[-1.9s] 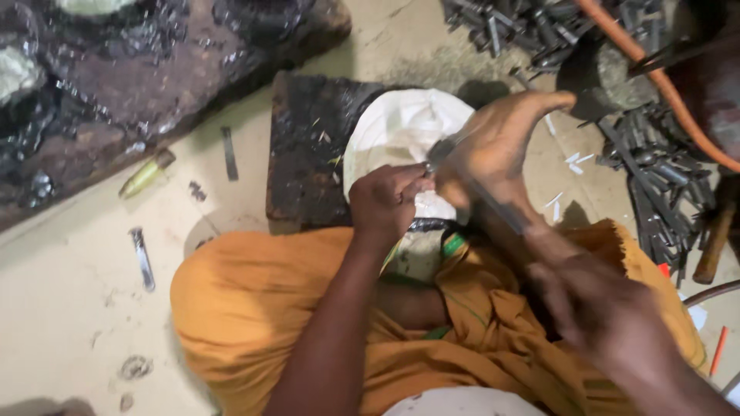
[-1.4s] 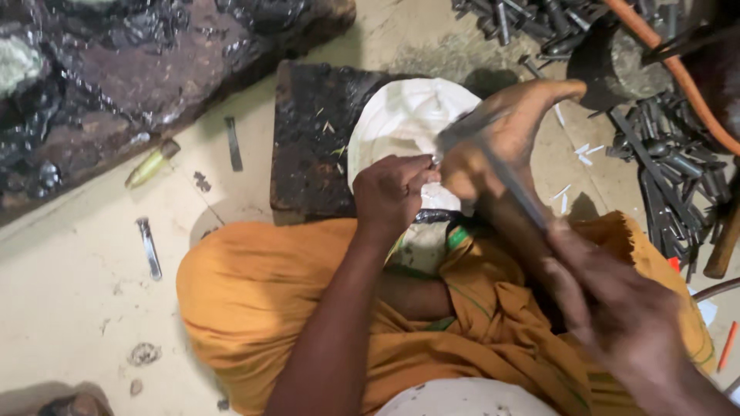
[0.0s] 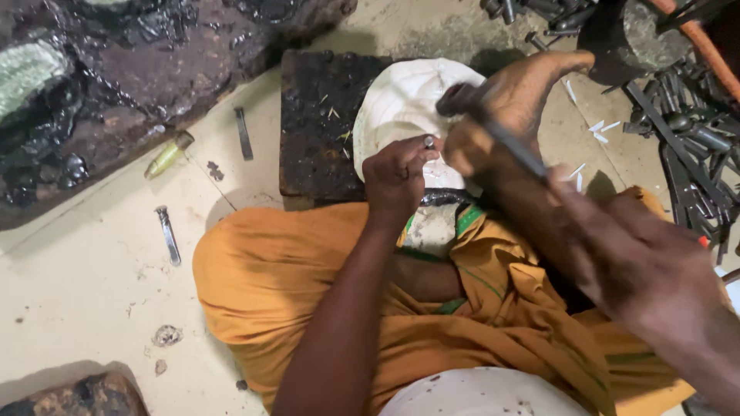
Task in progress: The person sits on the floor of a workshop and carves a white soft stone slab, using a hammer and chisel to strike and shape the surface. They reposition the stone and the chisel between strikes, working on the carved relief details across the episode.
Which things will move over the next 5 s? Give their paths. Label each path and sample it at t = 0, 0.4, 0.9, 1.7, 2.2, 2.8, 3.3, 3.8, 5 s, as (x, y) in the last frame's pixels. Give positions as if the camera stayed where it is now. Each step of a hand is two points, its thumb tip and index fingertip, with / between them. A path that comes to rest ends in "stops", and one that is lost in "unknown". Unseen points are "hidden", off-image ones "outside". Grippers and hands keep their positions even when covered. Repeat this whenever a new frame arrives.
dark metal hammer: (506, 139) (488, 152) (510, 113) (505, 150) (551, 162) (469, 177) (481, 191) (497, 170) (495, 182)
small steel chisel: (427, 147) (427, 145) (432, 142) (430, 153) (393, 162) (419, 166) (422, 165) (423, 163) (410, 148)
left hand: (425, 148)/(431, 142) (427, 148)/(427, 141) (430, 150)/(436, 139) (426, 156)/(432, 152) (409, 166)/(409, 159) (417, 167)/(425, 157) (413, 171)/(426, 157) (412, 169)/(427, 161) (404, 148)/(410, 140)
right hand: (572, 236)/(554, 184) (561, 238)/(543, 177) (562, 220)/(549, 158) (556, 228)/(547, 176) (576, 242)/(594, 187) (554, 249)/(528, 201) (552, 263)/(537, 216) (556, 257)/(540, 203) (550, 261)/(547, 209)

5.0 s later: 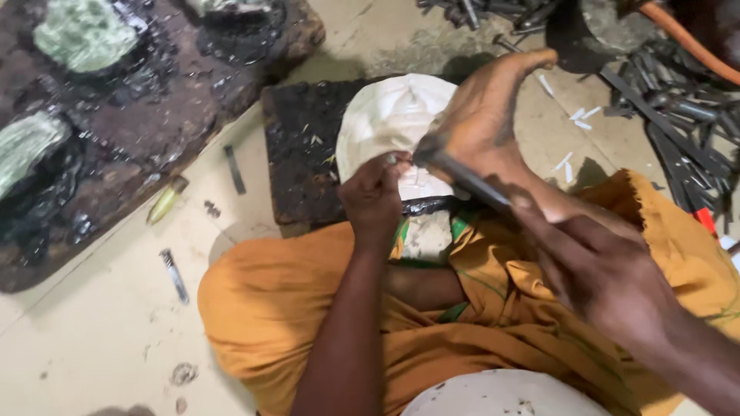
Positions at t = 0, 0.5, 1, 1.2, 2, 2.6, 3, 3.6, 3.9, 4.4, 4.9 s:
dark metal hammer: (476, 185) (550, 281) (516, 270) (496, 256) (495, 217) (530, 256) (519, 261) (573, 206) (552, 169) (524, 176) (534, 171)
small steel chisel: (392, 162) (264, 158) hidden hidden hidden hidden (384, 134) (439, 133) (450, 141) stops
left hand: (387, 163)/(391, 154) (291, 154)/(282, 153) (310, 167)/(297, 152) (317, 152)/(299, 124) (311, 122)/(303, 111) (295, 106)/(305, 109) (390, 134)/(390, 126) (440, 140)/(443, 140) (437, 147)/(451, 148) (439, 150)/(453, 151) (443, 145)/(451, 148)
right hand: (541, 255)/(528, 205) (571, 336)/(577, 301) (533, 303)/(526, 271) (505, 273)/(498, 250) (498, 229)/(492, 218) (536, 291)/(529, 271) (529, 303)/(526, 276) (582, 264)/(589, 234) (563, 227)/(572, 193) (559, 226)/(562, 189) (566, 213)/(568, 181)

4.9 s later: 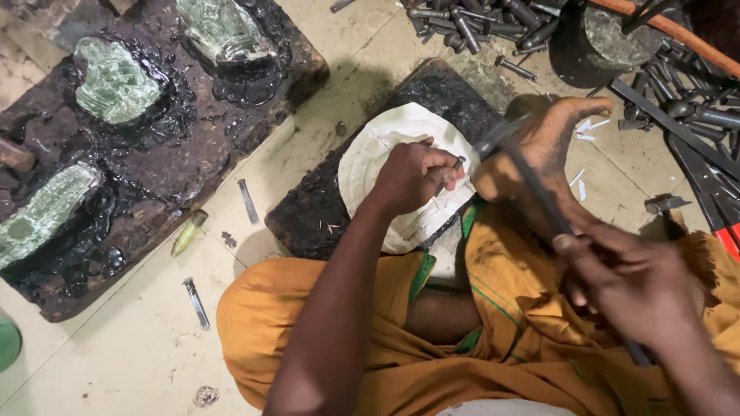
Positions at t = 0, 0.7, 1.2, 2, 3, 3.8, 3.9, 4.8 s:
dark metal hammer: (539, 194) (553, 192) (521, 198) (563, 176) (625, 197) (520, 219) (571, 214) (572, 213)
small steel chisel: (453, 169) (452, 173) (449, 175) (451, 179) (456, 182) (455, 186) (457, 185) (446, 171)
left hand: (447, 169)/(455, 172) (448, 174)/(454, 178) (450, 175)/(454, 177) (454, 179)/(455, 180) (443, 184)/(456, 182) (451, 190)/(455, 189) (449, 186)/(459, 186) (451, 175)/(453, 175)
right hand: (574, 238)/(576, 204) (578, 236)/(579, 205) (556, 239)/(558, 207) (580, 238)/(583, 200) (603, 278)/(624, 241) (553, 292)/(569, 258) (564, 286)/(585, 251) (573, 283)/(590, 250)

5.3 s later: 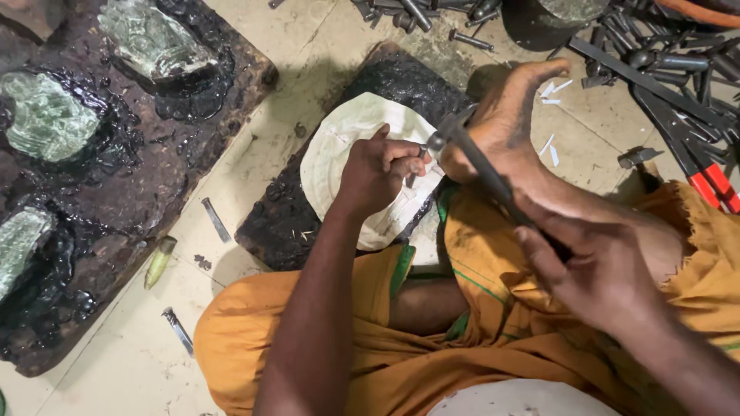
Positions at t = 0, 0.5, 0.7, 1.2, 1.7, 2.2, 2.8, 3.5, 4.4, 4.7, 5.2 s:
dark metal hammer: (495, 185) (490, 187) (517, 163) (539, 167) (510, 203) (504, 206) (521, 216) (495, 269) (517, 145) (503, 118) (495, 156)
small steel chisel: (416, 162) (412, 163) (412, 162) (402, 150) (431, 169) (434, 171) (407, 143) (370, 102) (405, 126) (408, 129) (412, 133)
left hand: (416, 162)/(424, 163) (413, 162)/(417, 161) (416, 161)/(419, 158) (406, 152)/(408, 149) (430, 176)/(434, 173) (436, 177)/(438, 172) (407, 134)/(407, 138) (378, 112)/(376, 102) (407, 138)/(411, 130) (409, 138)/(413, 130) (414, 143)/(416, 134)
right hand: (533, 230)/(534, 188) (529, 240)/(524, 206) (531, 239)/(532, 195) (552, 224)/(553, 181) (531, 266)/(538, 227) (533, 268)/(543, 233) (539, 276)/(540, 244) (519, 283)/(504, 275) (546, 207)/(543, 163) (522, 183)/(521, 140) (522, 199)/(522, 159)

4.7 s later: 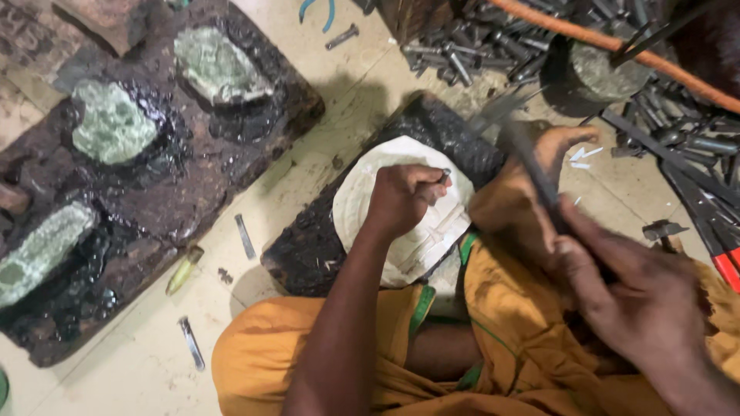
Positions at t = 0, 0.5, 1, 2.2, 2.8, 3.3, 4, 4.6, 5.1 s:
dark metal hammer: (541, 185) (528, 219) (532, 223) (528, 240) (542, 243) (539, 245) (517, 261) (591, 283) outside
small steel chisel: (442, 178) (446, 182) (452, 186) (458, 202) (461, 201) (460, 208) (460, 212) (300, 176) (289, 174)
white carved stone slab mounted on a dark board: (401, 210) (401, 210) (401, 210) (401, 210) (401, 210) (401, 210) (401, 210) (401, 210) (400, 185)
left hand: (442, 186)/(446, 179) (446, 192)/(449, 183) (446, 197)/(453, 188) (449, 208)/(457, 201) (461, 209)/(461, 199) (454, 216)/(462, 211) (441, 217)/(463, 215) (317, 180)/(311, 175) (321, 210)/(298, 213)
right hand: (555, 250)/(557, 208) (552, 264)/(556, 226) (557, 273)/(561, 246) (552, 304)/(563, 272) (548, 286)/(566, 251) (547, 296)/(561, 267) (542, 307)/(552, 279) (584, 324)/(603, 295) (709, 385)/(708, 363)

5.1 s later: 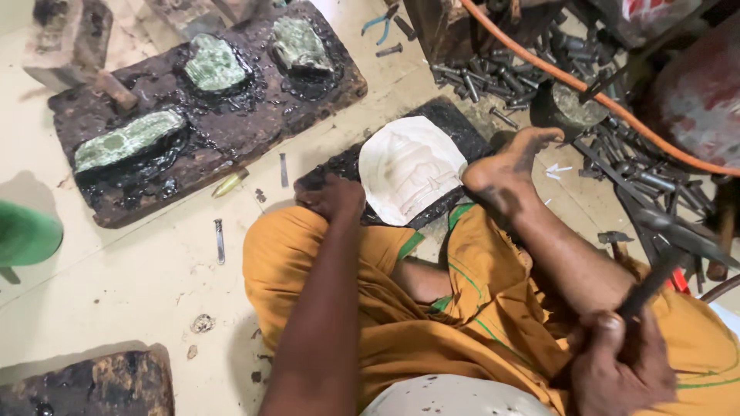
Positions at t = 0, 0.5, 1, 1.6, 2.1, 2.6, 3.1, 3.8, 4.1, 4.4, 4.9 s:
dark metal hammer: (650, 283) hidden hidden (684, 244) (551, 212) (461, 134) (443, 133) (430, 147) (429, 159) (429, 166) (440, 173)
small steel chisel: (333, 131) (326, 125) (318, 118) (326, 126) (406, 167) (417, 161) (418, 162) (414, 167) (414, 172) (410, 177) (413, 179)
left hand: (344, 177)/(324, 178) (337, 137)/(333, 132) (335, 110)/(344, 111) (341, 137)/(345, 139) (415, 163)/(416, 158) (424, 161)/(424, 157) (422, 164)/(426, 159) (420, 170)/(423, 166) (417, 174)/(419, 167) (416, 178)/(419, 172) (415, 179)/(418, 175)
right hand: (617, 319)/(619, 305) (737, 355)/(727, 337) (476, 125)/(478, 112) (585, 258)/(589, 231) (573, 259)/(572, 217) (518, 182)/(493, 145) (501, 172)/(472, 140) (515, 190)/(479, 164) (507, 199)/(468, 163) (506, 212)/(472, 168) (505, 228)/(478, 180)

